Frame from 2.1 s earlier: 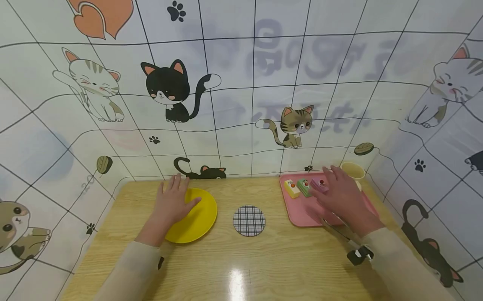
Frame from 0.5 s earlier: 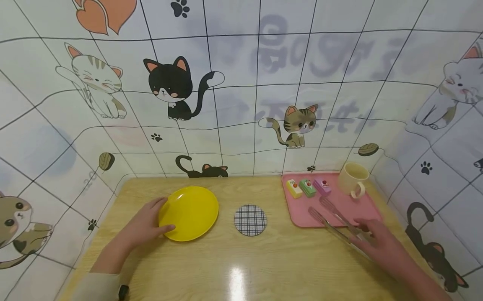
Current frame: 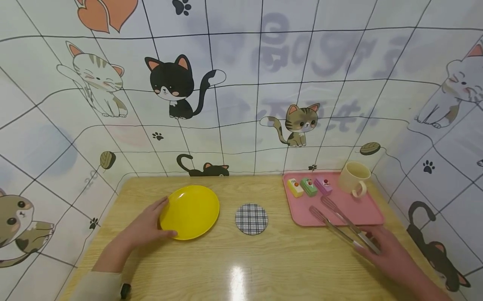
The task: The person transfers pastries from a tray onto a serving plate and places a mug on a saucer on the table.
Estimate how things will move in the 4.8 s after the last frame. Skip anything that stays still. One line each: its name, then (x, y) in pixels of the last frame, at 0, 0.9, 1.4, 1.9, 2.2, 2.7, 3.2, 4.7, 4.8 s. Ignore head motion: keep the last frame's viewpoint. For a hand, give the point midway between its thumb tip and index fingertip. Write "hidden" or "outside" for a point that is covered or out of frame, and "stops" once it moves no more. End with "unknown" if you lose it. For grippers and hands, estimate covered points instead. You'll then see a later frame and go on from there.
metal serving tongs: (352, 232) (353, 232) (354, 232) (351, 230) (346, 225) (337, 220) (327, 216) (322, 210) (323, 210)
right hand: (357, 237) (359, 240) (361, 240) (360, 238) (355, 234) (345, 227) (335, 222) stops

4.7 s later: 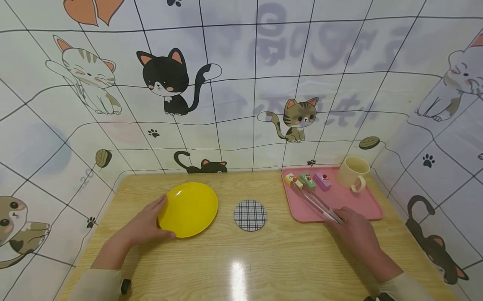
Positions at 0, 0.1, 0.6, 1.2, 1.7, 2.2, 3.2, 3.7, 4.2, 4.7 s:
metal serving tongs: (321, 207) (322, 206) (322, 202) (308, 199) (288, 196) (270, 194) (237, 195) (227, 196) (222, 197) (222, 196)
yellow cake slice: (294, 181) (294, 180) (293, 176) (277, 174) (256, 174) (236, 176) (203, 186) (193, 189) (189, 190) (189, 191)
right hand: (332, 217) (333, 217) (332, 212) (318, 208) (301, 203) (282, 201) (249, 201) (238, 202) (233, 201) (233, 201)

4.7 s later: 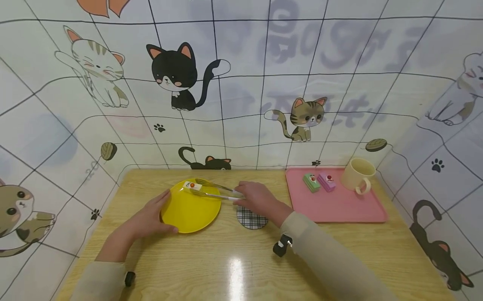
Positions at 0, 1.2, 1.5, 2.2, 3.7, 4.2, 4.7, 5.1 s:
metal serving tongs: (226, 193) (258, 195) (274, 201) (319, 206) (341, 210) stops
right hand: (236, 198) (268, 203) (286, 211) (327, 216) (350, 222) stops

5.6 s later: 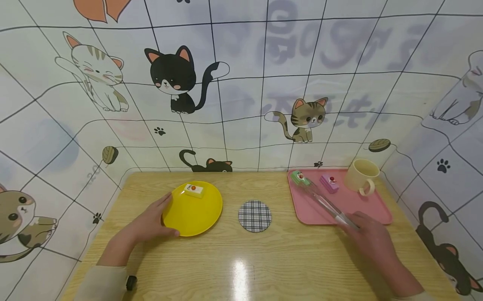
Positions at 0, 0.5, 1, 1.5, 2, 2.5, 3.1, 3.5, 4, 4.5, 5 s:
metal serving tongs: (333, 209) (317, 207) (299, 205) (281, 206) (262, 210) (242, 212) (228, 210) (223, 210) (217, 208) stops
green cake slice: (301, 179) (285, 180) (265, 181) (246, 185) (225, 194) (206, 200) (194, 200) (189, 200) (184, 198) stops
right hand: (344, 221) (332, 218) (315, 217) (297, 214) (277, 217) (258, 217) (243, 217) (237, 216) (231, 215) stops

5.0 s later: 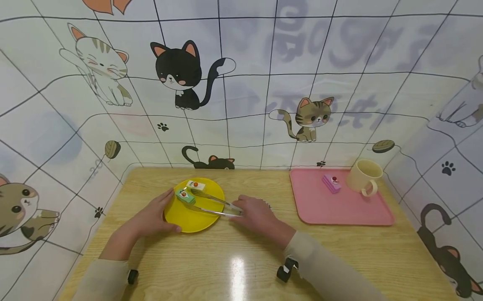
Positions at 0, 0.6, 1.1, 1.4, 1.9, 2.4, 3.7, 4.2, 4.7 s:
metal serving tongs: (220, 207) (232, 207) (258, 208) (281, 202) (320, 200) (346, 200) (358, 207) (356, 208) (354, 207)
right hand: (233, 214) (247, 215) (272, 216) (293, 212) (329, 210) (355, 210) (368, 219) stops

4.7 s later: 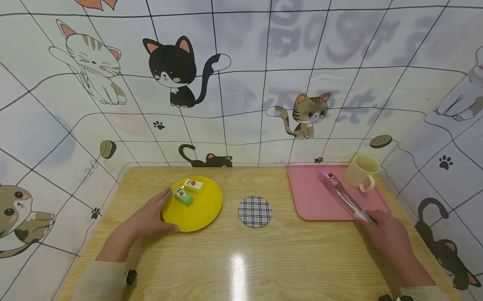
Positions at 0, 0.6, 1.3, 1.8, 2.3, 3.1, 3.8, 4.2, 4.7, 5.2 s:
metal serving tongs: (352, 203) (348, 202) (333, 202) (319, 203) (304, 204) (277, 207) (256, 209) (242, 209) (231, 210) (226, 210)
purple cake slice: (328, 178) (324, 177) (308, 176) (290, 179) (273, 185) (243, 194) (220, 202) (207, 206) (196, 209) (191, 210)
right hand: (363, 215) (359, 215) (344, 215) (331, 214) (316, 215) (292, 214) (271, 213) (258, 213) (245, 213) (240, 214)

